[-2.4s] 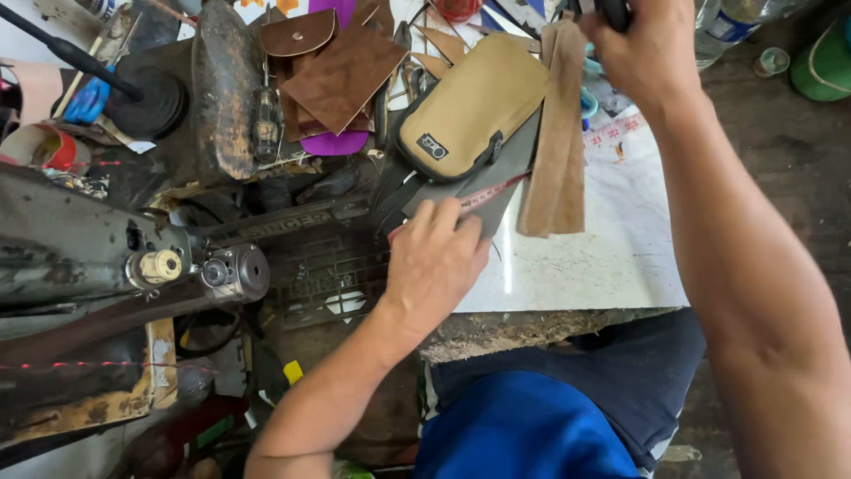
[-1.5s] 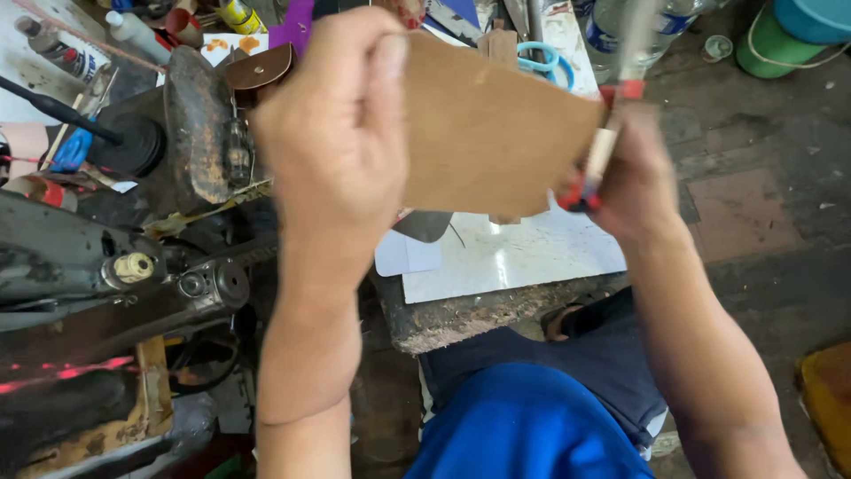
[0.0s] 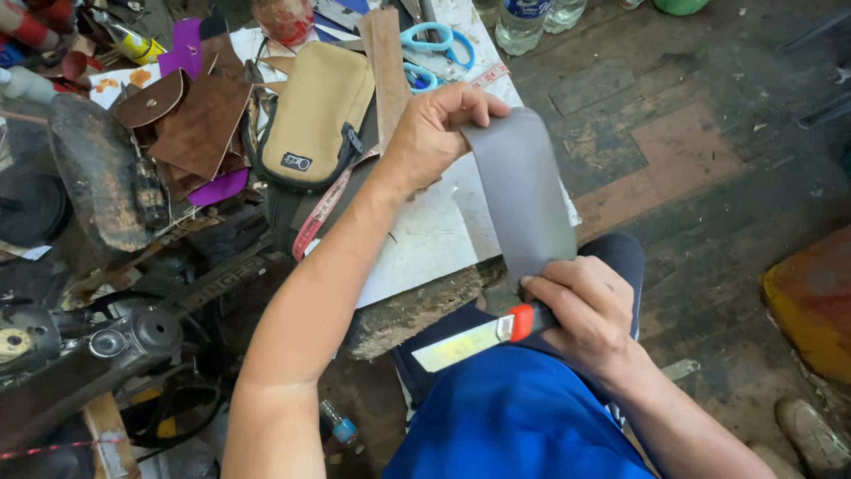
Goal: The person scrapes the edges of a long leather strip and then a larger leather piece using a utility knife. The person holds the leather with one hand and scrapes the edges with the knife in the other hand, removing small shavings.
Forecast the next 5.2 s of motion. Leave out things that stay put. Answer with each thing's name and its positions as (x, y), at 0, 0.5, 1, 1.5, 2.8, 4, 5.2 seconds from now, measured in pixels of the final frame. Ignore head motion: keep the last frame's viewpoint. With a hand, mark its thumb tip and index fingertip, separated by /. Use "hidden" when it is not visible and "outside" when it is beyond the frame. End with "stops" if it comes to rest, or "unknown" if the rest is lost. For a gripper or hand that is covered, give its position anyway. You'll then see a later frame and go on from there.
tan rounded leather piece: (524, 193) (523, 173) (513, 180) stops
red and black utility knife: (516, 325) (583, 314) (633, 231) (596, 214) (601, 218) (590, 203) (585, 185)
left hand: (467, 145)/(482, 129) (482, 135)/(489, 123) (559, 265)/(557, 217) (538, 226)/(556, 204) (548, 224)/(567, 199) (541, 221)/(563, 204) (545, 224)/(562, 206)
right hand: (525, 298)/(528, 282) (549, 284)/(559, 279) (624, 243)/(606, 240) (590, 223)/(631, 229) (589, 225)/(639, 238) (581, 209)/(628, 219) (578, 193)/(627, 204)

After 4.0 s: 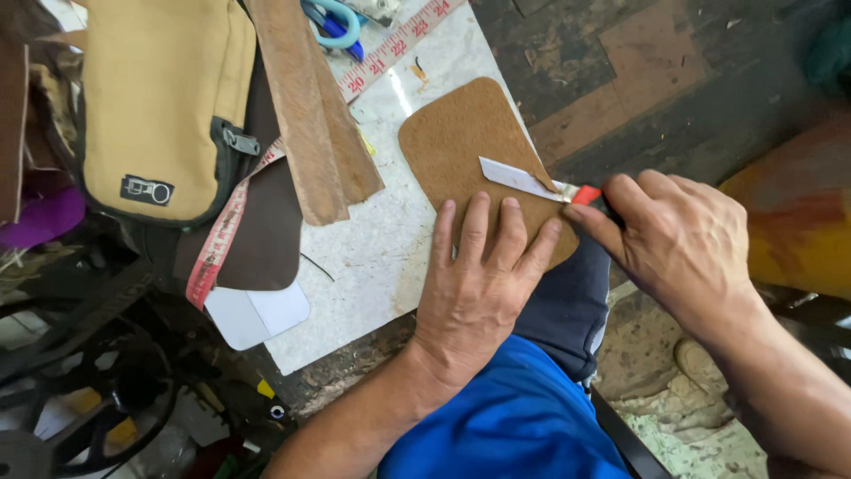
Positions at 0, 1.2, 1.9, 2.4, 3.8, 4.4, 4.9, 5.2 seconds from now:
tan rounded leather piece: (484, 173) (485, 175) (485, 173) (485, 172) (509, 183) (505, 185) (495, 176) (495, 171)
red and black utility knife: (581, 194) (575, 166) (554, 129) (540, 101) (587, 138) (569, 152) (600, 214) (598, 209)
left hand: (527, 245)/(555, 219) (530, 247)/(553, 221) (527, 244)/(549, 220) (529, 243)/(548, 221) (549, 278)/(562, 235) (543, 274)/(554, 241) (523, 247)/(559, 216) (523, 251)/(562, 216)
right hand: (569, 202)/(628, 216) (565, 179)/(627, 194) (545, 139)/(604, 151) (528, 114)/(592, 121) (553, 177)/(564, 184) (551, 174)/(571, 187) (589, 229)/(643, 231) (588, 221)/(647, 237)

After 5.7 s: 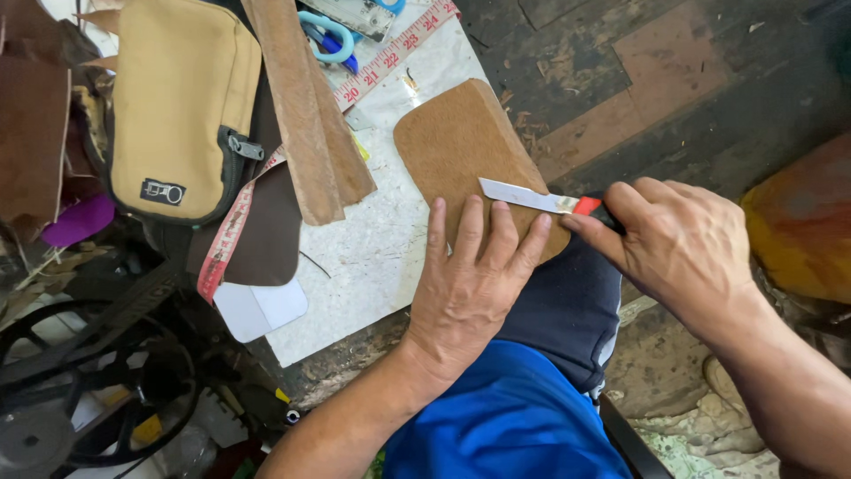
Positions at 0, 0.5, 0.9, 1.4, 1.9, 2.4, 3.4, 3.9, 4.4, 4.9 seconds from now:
red and black utility knife: (582, 206) (587, 206) (575, 192) (569, 184) (579, 189) (573, 184) (556, 159) (555, 157) (550, 144) (541, 129)
right hand: (571, 217)/(637, 231) (570, 216)/(636, 230) (561, 204)/(628, 219) (555, 194)/(623, 210) (567, 199)/(631, 212) (557, 192)/(623, 208) (541, 173)/(606, 185) (541, 167)/(609, 180) (535, 156)/(601, 165) (526, 143)/(591, 148)

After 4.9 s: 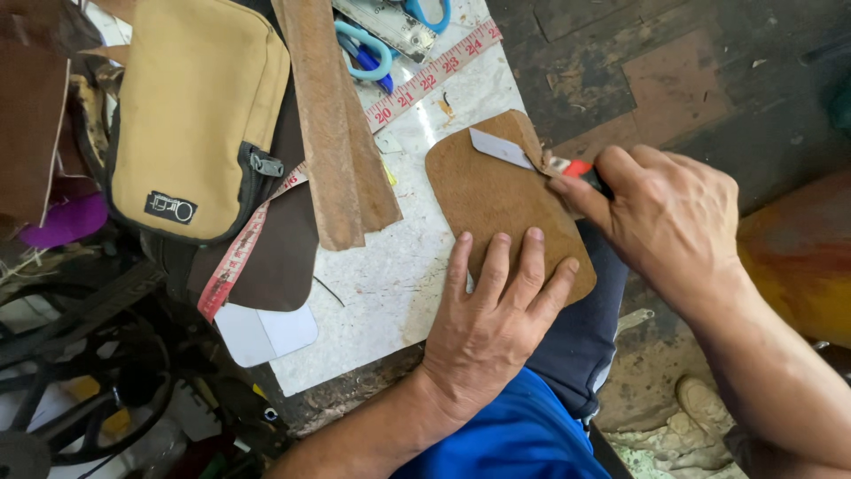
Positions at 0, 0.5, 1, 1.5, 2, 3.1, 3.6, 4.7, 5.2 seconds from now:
tan rounded leather piece: (509, 209) (506, 205) (507, 208) (506, 209) (507, 211) (470, 248) (467, 252) (462, 247) (461, 244)
red and black utility knife: (573, 168) (581, 170) (587, 173) (563, 145) (562, 135) (614, 255) (614, 264) (611, 255) (605, 248)
left hand: (551, 287)/(568, 264) (551, 284)/(568, 262) (551, 283)/(568, 261) (550, 283)/(566, 261) (549, 283)/(567, 260) (544, 296)/(560, 249) (528, 287)/(549, 261) (532, 286)/(550, 255) (530, 281)/(549, 254)
right hand: (556, 180)/(623, 193) (566, 185)/(635, 201) (568, 182)/(636, 200) (547, 159)/(615, 171) (541, 145)/(612, 160) (606, 266)/(658, 285) (600, 271)/(661, 299) (597, 265)/(656, 289) (591, 262)/(651, 281)

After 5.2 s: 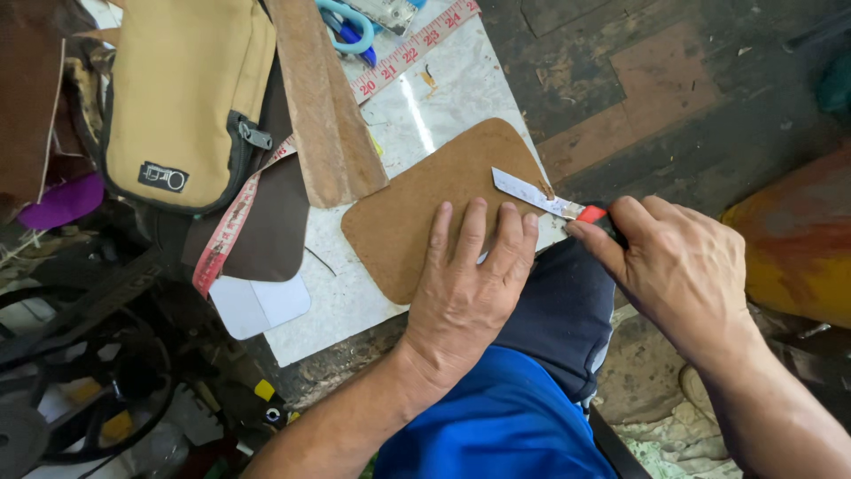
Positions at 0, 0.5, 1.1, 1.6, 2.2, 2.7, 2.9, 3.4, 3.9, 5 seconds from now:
red and black utility knife: (588, 214) (589, 215) (580, 194) (593, 202) (568, 171) (567, 159) (572, 163) (553, 95) (590, 229) (588, 222)
right hand: (575, 228)/(633, 243) (575, 225)/(637, 244) (569, 207)/(628, 224) (581, 214)/(644, 230) (556, 185)/(615, 194) (554, 171)/(614, 184) (563, 172)/(624, 186) (545, 108)/(604, 118) (578, 238)/(633, 255) (575, 230)/(630, 249)

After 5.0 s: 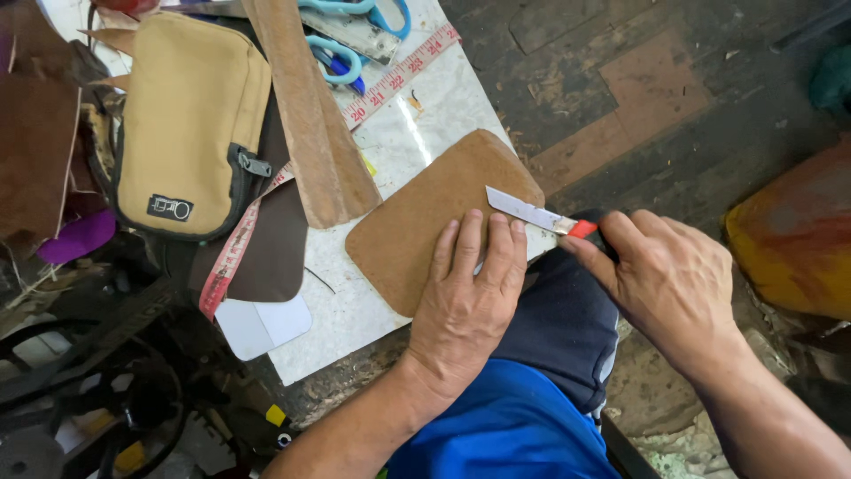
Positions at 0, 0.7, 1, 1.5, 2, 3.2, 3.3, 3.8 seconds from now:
red and black utility knife: (578, 229) (575, 217) (584, 219) (574, 209) (580, 213) (554, 181) (557, 182) (577, 207)
right hand: (566, 237)/(621, 253) (563, 229)/(621, 242) (570, 227)/(629, 242) (566, 221)/(624, 235) (569, 222)/(627, 235) (548, 194)/(606, 201) (546, 193)/(605, 198) (564, 217)/(625, 231)

